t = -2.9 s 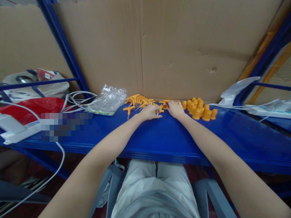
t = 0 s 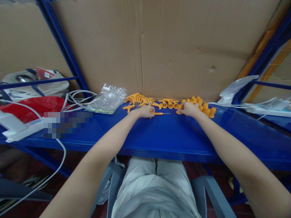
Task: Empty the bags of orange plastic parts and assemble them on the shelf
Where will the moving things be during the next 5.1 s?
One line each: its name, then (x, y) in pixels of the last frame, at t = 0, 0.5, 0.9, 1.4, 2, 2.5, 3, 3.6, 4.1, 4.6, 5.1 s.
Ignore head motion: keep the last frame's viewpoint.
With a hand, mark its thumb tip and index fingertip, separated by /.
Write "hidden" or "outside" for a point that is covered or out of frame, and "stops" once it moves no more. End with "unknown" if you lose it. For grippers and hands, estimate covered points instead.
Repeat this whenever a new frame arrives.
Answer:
orange T-handle corkscrew: (156, 113) (154, 111) (156, 110) (156, 107) stops
orange plastic corkscrew sleeve: (180, 110) (173, 107) (170, 109) (169, 108) (168, 109) (167, 107) (168, 107) (167, 106) (167, 106) (167, 108) (169, 107)
left hand: (152, 115)/(153, 116) (153, 115)/(153, 113) (154, 113)/(155, 111) (154, 111)/(155, 106) (154, 110)/(155, 106) (153, 109)/(154, 105) (154, 108)/(154, 106) (154, 109)/(153, 106) (156, 108)/(153, 105) (158, 108)/(153, 107) (162, 107)/(154, 106)
right hand: (178, 110)/(181, 108) (172, 109)/(168, 105) (168, 110)/(164, 106) (167, 110)/(164, 105) (169, 109)/(169, 106) (169, 107)/(169, 107) (169, 106)/(171, 108) (170, 110)/(169, 104) (168, 110)/(169, 105) (168, 106)/(171, 108) (162, 108)/(165, 109)

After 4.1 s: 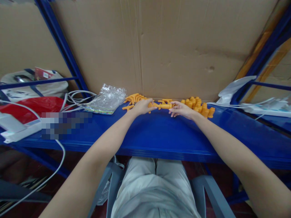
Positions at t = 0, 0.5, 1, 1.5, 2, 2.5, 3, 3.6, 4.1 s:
left hand: (155, 108)/(152, 105) (158, 108)/(153, 107) (161, 108)/(153, 106) (162, 108)/(154, 106) (166, 107)/(158, 105) (166, 109)/(158, 108) (166, 105)/(158, 105) (162, 107)/(155, 106) (161, 105)/(155, 106)
right hand: (167, 110)/(168, 105) (167, 106)/(170, 108) (161, 108)/(164, 109) (166, 109)/(166, 107) (170, 109)/(169, 106) (169, 110)/(169, 109) (168, 107)/(168, 106) stops

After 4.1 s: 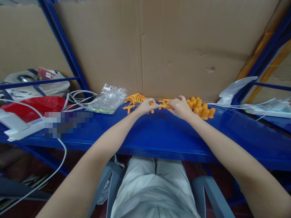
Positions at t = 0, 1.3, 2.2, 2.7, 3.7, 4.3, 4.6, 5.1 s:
orange T-handle corkscrew: (156, 106) (157, 108) (156, 106) (154, 106) (165, 101) stops
left hand: (162, 105)/(155, 106) (159, 103)/(156, 107) (157, 103)/(156, 106) (154, 102)/(152, 106) (150, 108)/(150, 105) (156, 111)/(158, 106) (157, 109)/(161, 106) (154, 108)/(157, 108)
right hand: (167, 108)/(165, 105) (166, 113)/(166, 113) (164, 109)/(169, 113) (163, 109)/(164, 107) (173, 107)/(170, 103) stops

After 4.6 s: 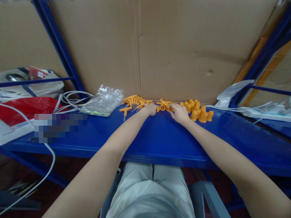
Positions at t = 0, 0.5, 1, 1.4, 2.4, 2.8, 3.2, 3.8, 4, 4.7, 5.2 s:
orange T-handle corkscrew: (163, 102) (164, 102) (158, 99) (151, 103) (158, 104) (159, 104) (158, 104) (162, 102) (162, 102) (159, 104) (159, 104)
orange plastic corkscrew sleeve: (170, 107) (170, 107) (163, 104) (162, 105) (161, 108) stops
orange T-handle corkscrew: (158, 109) (155, 109) (149, 112) (148, 113) (149, 112) (149, 112) (149, 112) (149, 112) (149, 112) (147, 103) (145, 95)
left hand: (155, 111)/(159, 108) (152, 110)/(155, 110) (145, 112)/(148, 114) (144, 113)/(149, 114) (144, 112)/(149, 113) (144, 112)/(149, 113) (144, 113)/(148, 114) (144, 113)/(149, 114) (144, 113)/(149, 114) (143, 106)/(147, 104) (144, 98)/(145, 96)
right hand: (170, 110)/(168, 105) (170, 109)/(168, 104) (163, 105)/(160, 100) (156, 106)/(153, 104) (159, 108)/(160, 103) (161, 109)/(164, 106) (164, 107)/(163, 107) (165, 105)/(164, 106) (165, 106)/(164, 106) (162, 108)/(168, 106) (161, 109)/(166, 104)

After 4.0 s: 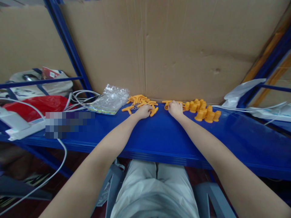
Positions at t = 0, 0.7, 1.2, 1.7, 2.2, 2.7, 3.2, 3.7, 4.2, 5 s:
orange T-handle corkscrew: (154, 111) (151, 102) (150, 95) (150, 97) (152, 100) (154, 104) (159, 112) (159, 115) (158, 111) (158, 110)
orange plastic corkscrew sleeve: (187, 106) (187, 106) (187, 106) (187, 106) (187, 106) (187, 108) (187, 111) (188, 113) (182, 113) (180, 111)
left hand: (149, 112)/(153, 113) (148, 106)/(152, 103) (149, 98)/(150, 95) (153, 99)/(151, 89) (155, 102)/(154, 92) (156, 105)/(155, 97) (157, 113)/(158, 105) (156, 116)/(158, 113) (157, 114)/(157, 111) (156, 112)/(156, 109)
right hand: (169, 105)/(169, 106) (167, 108)/(173, 105) (165, 108)/(170, 104) (167, 108)/(171, 103) (167, 107)/(169, 103) (184, 105)/(183, 104) (185, 107)/(183, 105) (186, 110)/(185, 107) (179, 115)/(182, 115) (179, 113)/(176, 109)

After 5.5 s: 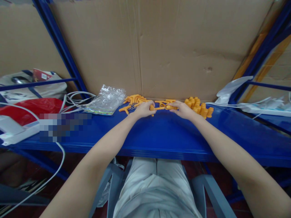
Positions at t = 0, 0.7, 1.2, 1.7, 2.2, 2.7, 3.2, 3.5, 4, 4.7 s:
orange plastic corkscrew sleeve: (171, 107) (168, 106) (166, 106) stops
right hand: (170, 110)/(165, 105) (169, 109)/(163, 103) (167, 105)/(166, 104) (168, 110)/(167, 103) (168, 103)/(171, 111) (168, 108)/(168, 103) (167, 102)/(169, 108) (167, 106)/(169, 104) (166, 105)/(167, 104) (165, 103)/(170, 110)

